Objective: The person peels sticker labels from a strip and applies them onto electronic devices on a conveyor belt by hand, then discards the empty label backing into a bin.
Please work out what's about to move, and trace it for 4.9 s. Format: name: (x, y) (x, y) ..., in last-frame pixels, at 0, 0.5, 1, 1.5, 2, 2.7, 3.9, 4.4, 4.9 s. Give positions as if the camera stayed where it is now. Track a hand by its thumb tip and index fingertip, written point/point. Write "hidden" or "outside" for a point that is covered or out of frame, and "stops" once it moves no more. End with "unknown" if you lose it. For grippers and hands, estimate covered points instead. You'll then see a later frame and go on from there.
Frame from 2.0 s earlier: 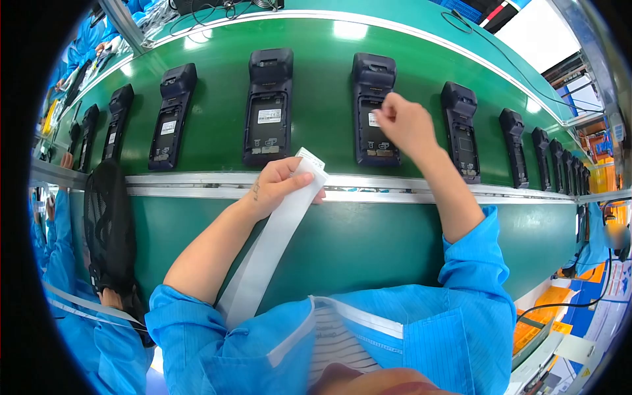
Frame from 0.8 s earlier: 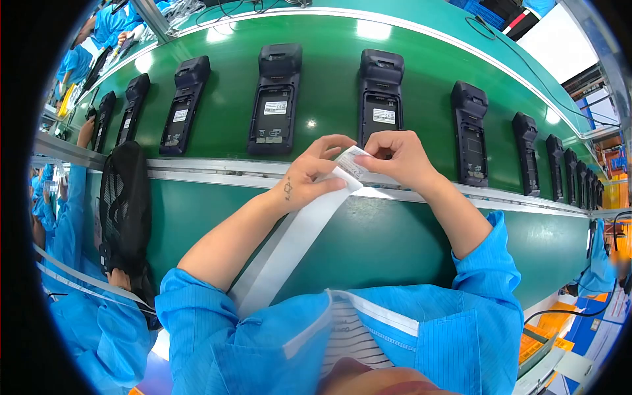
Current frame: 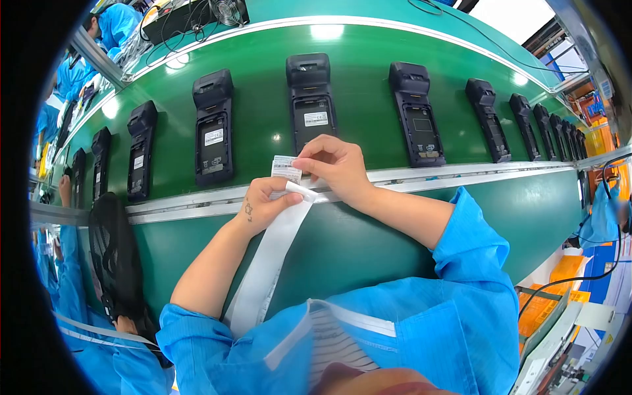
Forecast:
white label backing strip: (272, 252) (281, 246) (294, 243) (304, 241) (313, 242) (332, 242) (356, 239) (370, 236) (378, 249)
white barcode label: (285, 165) (433, 114) (423, 122) stops
white barcode label: hidden (300, 161) (311, 159) (323, 160) (332, 163) (353, 158) (376, 157) (391, 159) (401, 160)
left hand: (299, 199)/(304, 194) (308, 194)/(313, 191) (323, 187)/(328, 181) (323, 177)/(329, 174) (339, 175)/(339, 183) (365, 180)/(363, 173) (388, 176)/(382, 175) (399, 174)/(396, 177) (413, 195)/(411, 189)
right hand: (300, 162)/(303, 160) (436, 106)/(438, 110) (426, 116)/(430, 118) (425, 118)/(429, 120) (399, 123)/(412, 124) (372, 160)/(372, 158) (426, 116)/(429, 118) (433, 116)/(444, 116) (412, 170)/(409, 155)

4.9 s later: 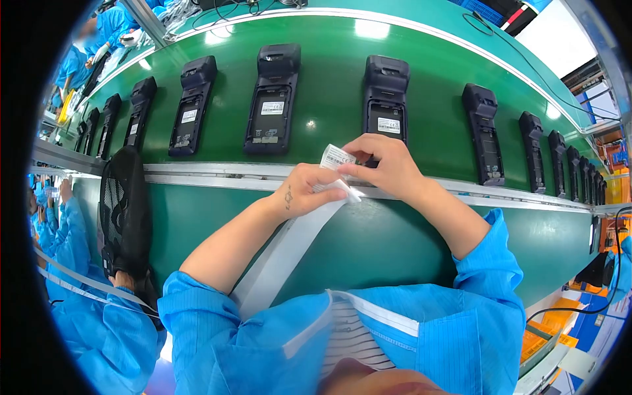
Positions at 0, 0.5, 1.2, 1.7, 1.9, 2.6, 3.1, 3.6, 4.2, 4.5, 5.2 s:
white label backing strip: (289, 245) (309, 245) (337, 243) (346, 245) (351, 246) (370, 242) (382, 243) (398, 242) (408, 247) (414, 245) (423, 244)
white barcode label: (337, 158) (361, 169) (361, 158) (521, 143) (501, 135) (488, 136) stops
white barcode label: hidden hidden hidden (381, 161) (385, 160) (399, 161) (411, 162) (430, 165) (430, 162) (443, 163) (451, 167)
left hand: (343, 198)/(346, 192) (360, 198)/(365, 189) (371, 185)/(370, 184) (387, 191)/(386, 187) (392, 191)/(391, 189) (404, 192)/(403, 188) (417, 193)/(415, 191) (434, 186)/(430, 185) (438, 176)/(430, 186) (452, 187)/(447, 178) (460, 189)/(454, 184)
right hand: (345, 171)/(349, 153) (371, 174)/(381, 174) (378, 159)/(380, 157) (527, 147)/(527, 146) (510, 142)/(510, 141) (494, 132)/(495, 134) (493, 131)/(494, 135) (492, 133)/(506, 134) (457, 184)/(456, 180) (464, 175)/(465, 172) (494, 130)/(496, 133)

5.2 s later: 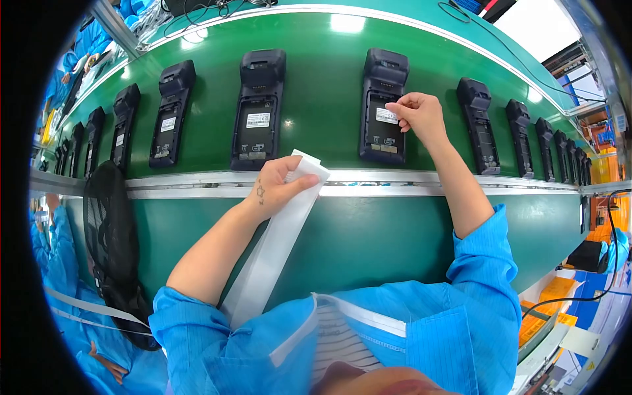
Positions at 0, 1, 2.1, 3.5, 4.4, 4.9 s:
white label backing strip: (274, 242) (296, 241) (325, 253) (359, 240) (382, 237) (403, 231)
white barcode label: (306, 157) (331, 157) (377, 162) (479, 102) (493, 125) (479, 131)
white barcode label: hidden hidden hidden (393, 155) (409, 155) (425, 155)
left hand: (317, 180)/(318, 176) (339, 174)/(343, 178) (380, 195)/(382, 186) (399, 185)/(398, 178) (414, 182)/(413, 180) (430, 179)/(426, 173)
right hand: (390, 106)/(396, 109) (391, 113)/(404, 115) (379, 162)/(388, 162) (491, 108)/(490, 108) (499, 121)/(497, 123) (483, 126)/(484, 129)

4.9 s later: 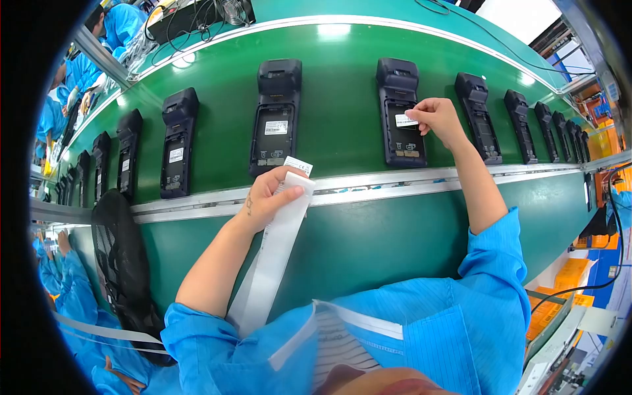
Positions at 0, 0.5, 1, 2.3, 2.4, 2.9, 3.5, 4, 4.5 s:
white label backing strip: (275, 249) (283, 249) (288, 257) (323, 250) (325, 249) (337, 248) (349, 256) (366, 246) (379, 244)
white barcode label: (298, 166) (310, 164) (314, 167) (353, 166) (356, 165) (373, 163) (393, 160) (410, 165) (413, 157)
left hand: (302, 192)/(307, 184) (309, 182)/(316, 180) (321, 176)/(324, 183) (359, 184)/(359, 184) (362, 184)/(362, 183) (373, 179)/(376, 184) (395, 194)/(396, 193) (405, 185)/(407, 172) (410, 180)/(408, 178)
right hand: (409, 112)/(413, 115) (408, 112)/(412, 115) (386, 128)/(401, 124) (406, 113)/(410, 115) (405, 113)/(410, 116) (405, 117)/(416, 118) (394, 149)/(394, 156) (405, 168)/(412, 167) (409, 156)/(406, 156)

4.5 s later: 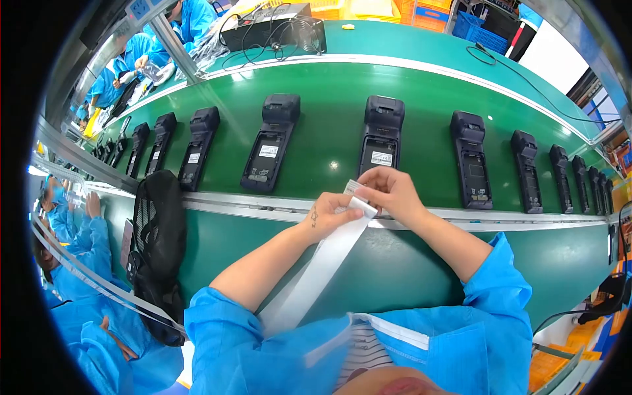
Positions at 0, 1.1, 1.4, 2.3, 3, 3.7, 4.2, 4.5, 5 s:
white label backing strip: (319, 265) (340, 262) (349, 264) (377, 261) (380, 267) (391, 273) (410, 269) (412, 270) (422, 268)
white barcode label: (355, 189) (494, 145) (495, 157) hidden (479, 167) stops
white barcode label: hidden (369, 185) (379, 187) (405, 190) (416, 189) (423, 189) (436, 189) (443, 196) (451, 196)
left hand: (363, 213)/(366, 211) (379, 209)/(381, 206) (383, 214)/(386, 210) (406, 203)/(408, 204) (421, 207)/(423, 208) (432, 202)/(429, 207) (447, 205)/(445, 201) (451, 216)/(448, 215) (460, 215)/(454, 216)
right hand: (360, 189)/(363, 189) (502, 147)/(502, 146) (502, 155)/(501, 156) unknown

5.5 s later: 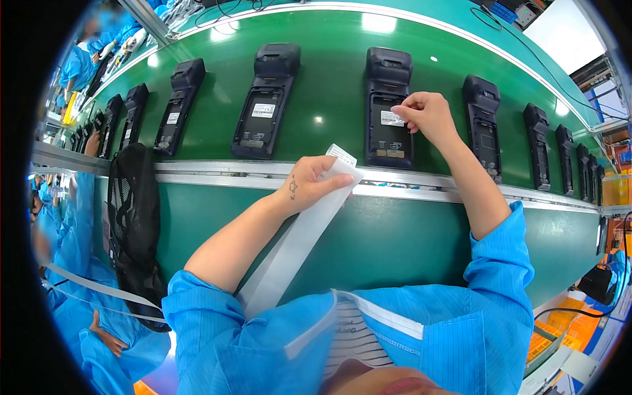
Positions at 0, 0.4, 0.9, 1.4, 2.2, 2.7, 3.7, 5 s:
white label backing strip: (297, 240) (308, 242) (320, 249) (331, 253) (360, 243) (367, 245) (398, 238) (420, 246)
white barcode label: (343, 155) (356, 156) (381, 154) (396, 165) (410, 145) (494, 138) stops
right hand: (396, 109)/(402, 112) (407, 112)/(419, 111) (387, 148)/(388, 147) (397, 165)/(403, 168) (421, 143)/(421, 142) (496, 131)/(496, 133) (494, 132)/(495, 136) (506, 128)/(505, 130)

